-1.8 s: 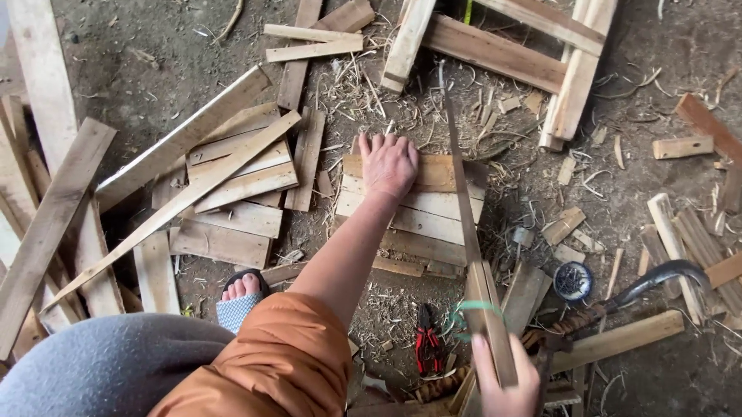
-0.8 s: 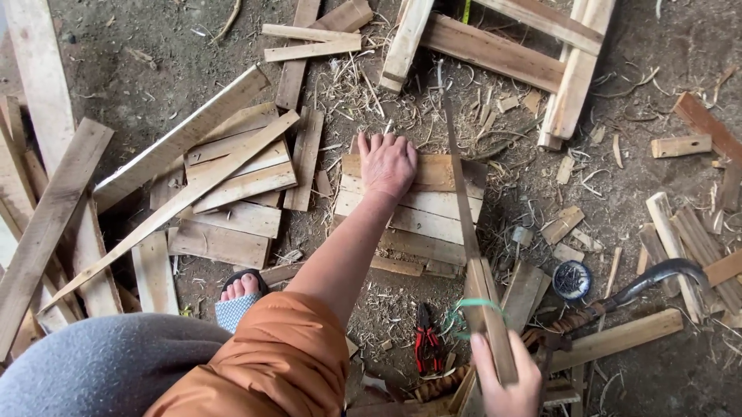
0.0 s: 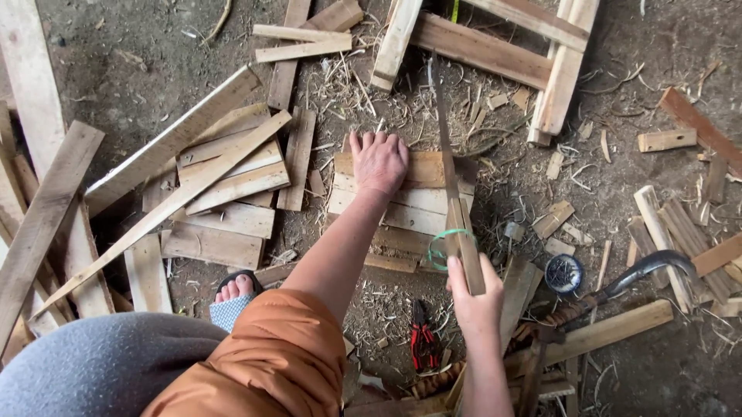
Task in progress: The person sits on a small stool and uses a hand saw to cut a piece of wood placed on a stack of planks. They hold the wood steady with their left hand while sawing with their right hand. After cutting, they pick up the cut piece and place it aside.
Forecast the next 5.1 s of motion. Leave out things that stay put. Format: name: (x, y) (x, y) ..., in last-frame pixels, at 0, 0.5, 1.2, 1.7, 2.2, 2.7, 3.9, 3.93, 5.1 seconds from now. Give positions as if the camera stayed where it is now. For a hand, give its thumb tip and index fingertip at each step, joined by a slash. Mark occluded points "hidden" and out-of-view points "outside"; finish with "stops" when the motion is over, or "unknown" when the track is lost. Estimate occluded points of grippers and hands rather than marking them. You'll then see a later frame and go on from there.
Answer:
hand saw with wooden handle: (451, 185) (449, 186) (461, 244) (460, 246) (459, 233) (458, 242) (448, 205) (447, 192) (446, 183)
right hand: (455, 268)/(455, 267) (451, 267)/(454, 266) (463, 329)/(466, 321) (462, 333)/(464, 325) (459, 322)/(461, 317) (456, 327)/(457, 320) (443, 288)/(445, 285) (442, 272)/(445, 272) (439, 265)/(443, 267)

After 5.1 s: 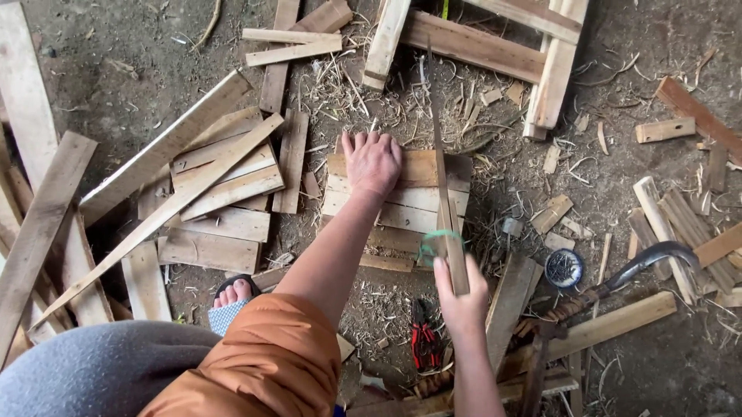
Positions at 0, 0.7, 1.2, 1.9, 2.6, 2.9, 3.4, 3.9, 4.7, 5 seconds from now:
hand saw with wooden handle: (442, 183) (454, 236) (453, 242) (448, 185) (446, 214) (444, 193) (447, 190) (440, 196) (447, 187) (471, 180)
right hand: (437, 266)/(441, 267) (450, 324)/(450, 323) (450, 331)/(451, 334) (448, 271)/(450, 272) (444, 301)/(444, 304) (444, 281)/(446, 281) (445, 277)/(447, 277) (438, 285)/(440, 283) (454, 268)/(450, 268) (485, 271)/(484, 258)

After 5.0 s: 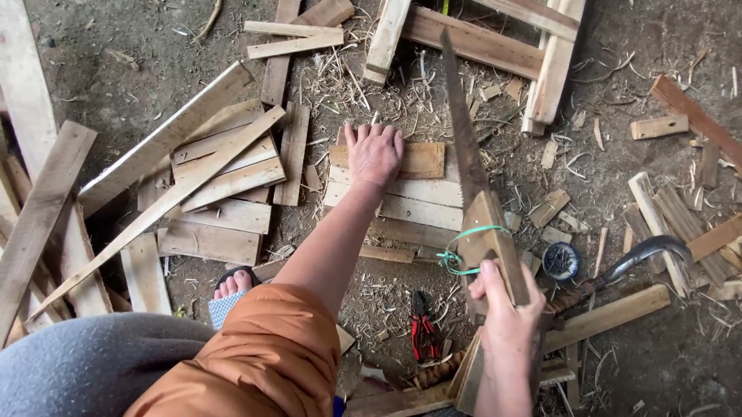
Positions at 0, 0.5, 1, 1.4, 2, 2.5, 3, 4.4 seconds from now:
hand saw with wooden handle: (473, 180) (522, 292) (521, 320) (523, 341) (506, 338) (495, 336) (497, 332) (531, 337)
short tapered wooden board: (387, 159) (397, 145) (443, 196) (449, 248) (444, 258) (429, 272) (426, 263) (499, 348)
left hand: (399, 132)/(390, 140) (422, 160)/(412, 123) (422, 208)/(417, 191) (446, 241)/(446, 232) (442, 236)/(448, 222) (423, 212)/(441, 245) (418, 198)/(454, 207) (487, 255)/(539, 289)
right hand: (486, 269)/(485, 256) (522, 411)/(523, 407) outside outside outside outside outside outside/(543, 405)

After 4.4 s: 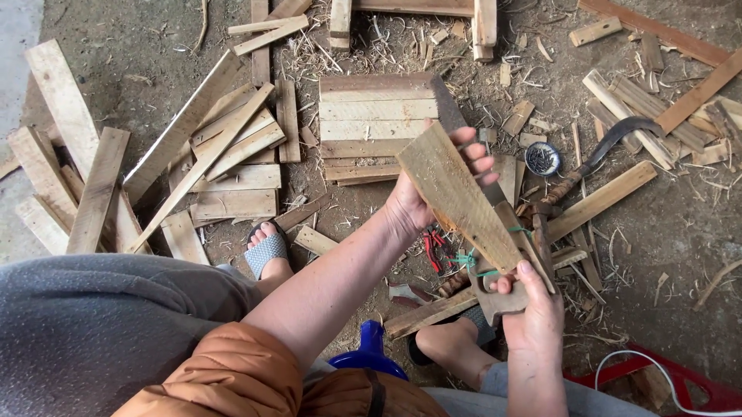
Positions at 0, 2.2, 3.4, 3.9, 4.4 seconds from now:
hand saw with wooden handle: (493, 195) (439, 176) (371, 104) stops
short tapered wooden board: (457, 197) (325, 101) (324, 93) stops
left hand: (424, 121)/(469, 131) (324, 78)/(321, 76) (329, 72)/(326, 85) stops
right hand: (524, 267)/(520, 251) (475, 252)/(469, 260) (384, 168)/(387, 171) stops

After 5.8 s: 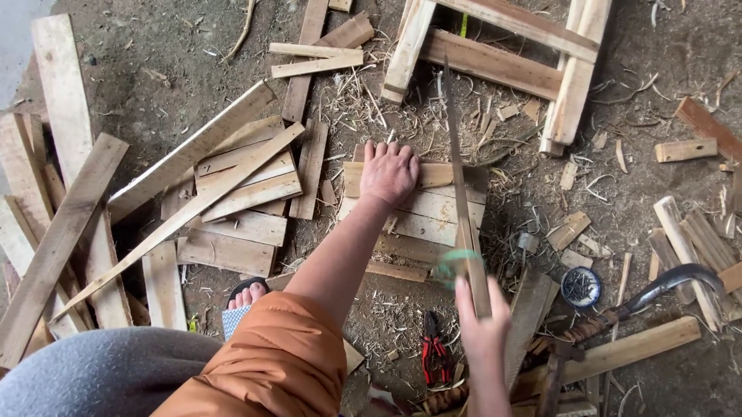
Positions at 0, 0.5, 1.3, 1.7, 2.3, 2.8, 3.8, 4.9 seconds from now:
hand saw with wooden handle: (460, 199) (458, 202) (458, 184) (465, 221) (460, 185) (461, 184) (463, 193) (459, 194)
right hand: (462, 287)/(461, 286) (456, 288)/(458, 293) (462, 263)/(464, 266) (471, 305)/(473, 305) (464, 263)/(465, 276) (466, 260)/(466, 274) (465, 278)/(465, 282) (461, 279)/(461, 279)

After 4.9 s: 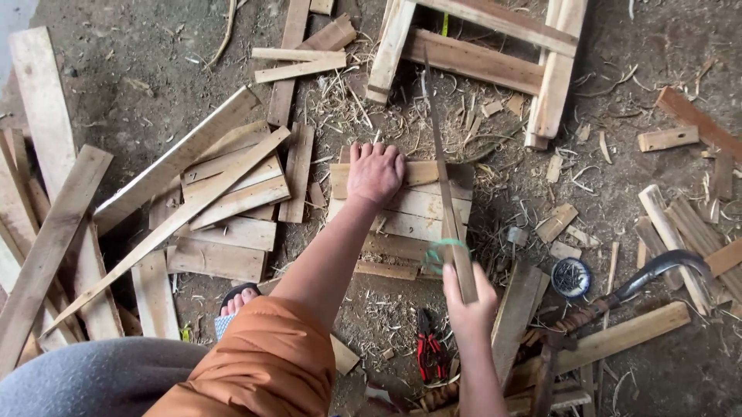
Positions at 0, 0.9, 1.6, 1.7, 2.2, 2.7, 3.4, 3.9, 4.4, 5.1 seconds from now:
hand saw with wooden handle: (445, 190) (446, 174) (458, 237) (455, 222) (455, 215) (457, 213) (444, 185) (444, 191) (442, 185) (456, 243)
right hand: (451, 274)/(451, 274) (453, 253)/(451, 263) (461, 322)/(461, 318) (459, 307)/(458, 305) (461, 300)/(459, 301) (461, 295)/(460, 297) (449, 267)/(452, 274) (450, 274)/(453, 273) (447, 268)/(448, 272) (462, 325)/(462, 323)

